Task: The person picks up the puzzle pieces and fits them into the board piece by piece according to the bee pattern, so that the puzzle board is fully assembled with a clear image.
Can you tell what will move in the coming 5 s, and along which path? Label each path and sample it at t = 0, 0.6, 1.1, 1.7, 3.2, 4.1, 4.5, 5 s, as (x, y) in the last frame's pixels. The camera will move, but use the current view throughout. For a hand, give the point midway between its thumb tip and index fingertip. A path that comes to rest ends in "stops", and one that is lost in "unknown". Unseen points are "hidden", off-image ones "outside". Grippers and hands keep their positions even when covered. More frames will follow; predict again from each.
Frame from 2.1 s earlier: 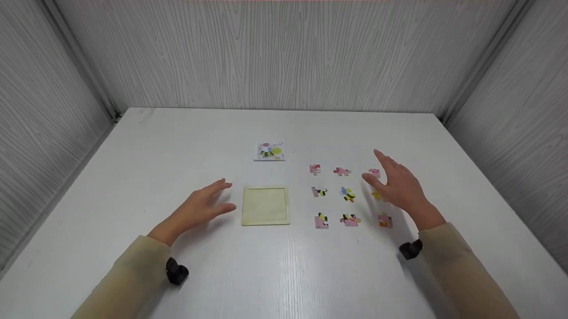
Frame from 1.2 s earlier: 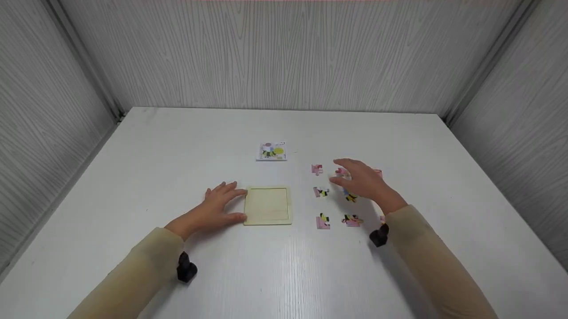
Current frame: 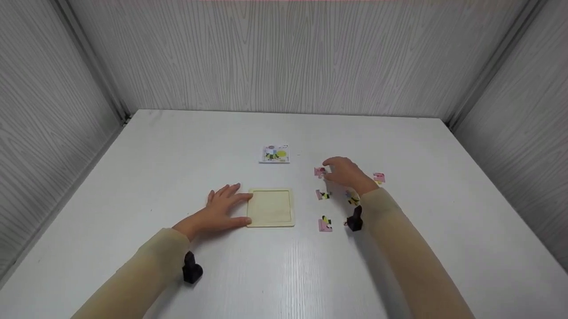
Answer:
pink corner puzzle piece with red patch: (319, 172) (319, 172) (318, 173) (311, 176) (279, 181) (263, 194) (259, 198) (257, 197)
right hand: (319, 167) (318, 168) (317, 169) (310, 172) (279, 178) (262, 192) (260, 193) (257, 192)

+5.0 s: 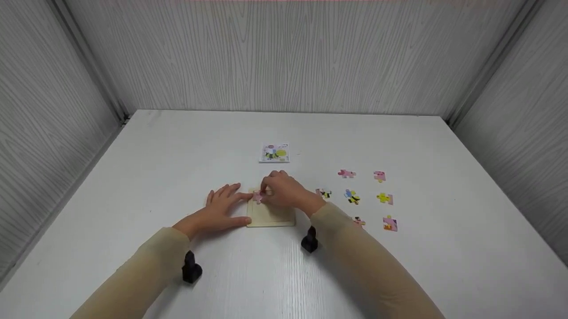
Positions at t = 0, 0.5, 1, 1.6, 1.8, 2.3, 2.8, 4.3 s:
right hand: (257, 191) (258, 191) (261, 189) (270, 185) (274, 184) (288, 179) (305, 176) (344, 169)

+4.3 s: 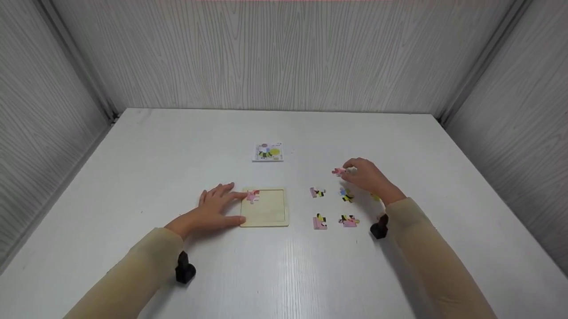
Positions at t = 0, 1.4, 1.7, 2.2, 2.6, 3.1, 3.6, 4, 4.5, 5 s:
pink edge puzzle piece with two tabs: (340, 172) (339, 172) (337, 172) (329, 174) (322, 175) (312, 176) (298, 179) (285, 184) (271, 189) (264, 192)
right hand: (338, 167) (340, 169) (338, 169) (330, 170) (323, 171) (313, 174) (299, 175) (286, 181) (273, 187) (266, 189)

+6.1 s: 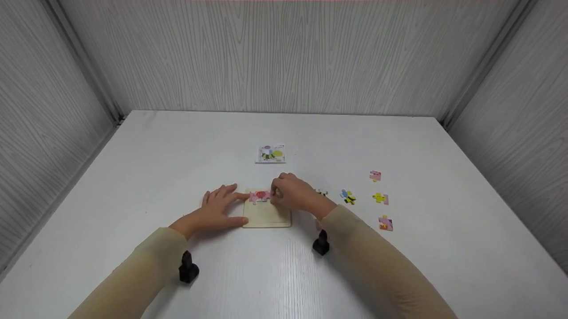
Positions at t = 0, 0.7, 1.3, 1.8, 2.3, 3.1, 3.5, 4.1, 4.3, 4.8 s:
right hand: (268, 193) (263, 195) (263, 194) (263, 195) (264, 192) (286, 186) (301, 183) (339, 174) (352, 172) (376, 170)

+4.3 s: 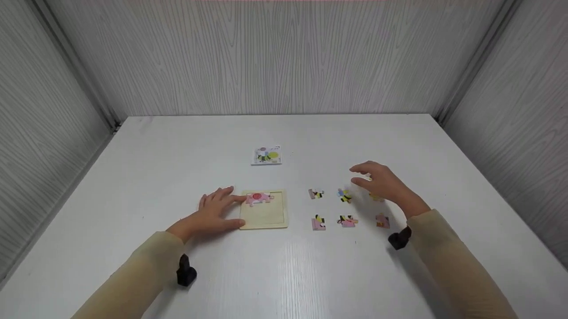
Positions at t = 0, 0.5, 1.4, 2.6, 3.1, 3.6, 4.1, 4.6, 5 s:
pink corner puzzle piece with yellow tab: (371, 174) (371, 174) (371, 174) (370, 178) (361, 178) (340, 181) (322, 185) (304, 189) (290, 191)
right hand: (347, 171) (371, 168) (371, 171) (368, 174) (359, 174) (339, 178) (321, 182) (303, 187) (288, 190)

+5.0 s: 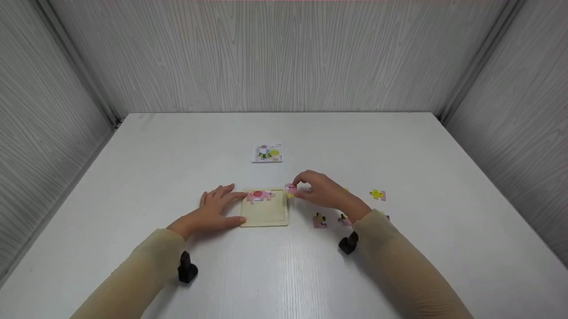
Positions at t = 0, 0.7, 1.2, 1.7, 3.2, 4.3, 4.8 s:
pink corner puzzle piece with yellow tab: (291, 189) (281, 194) stops
right hand: (289, 187) (280, 190) (277, 192) (276, 193) (272, 193) (294, 183) (309, 182)

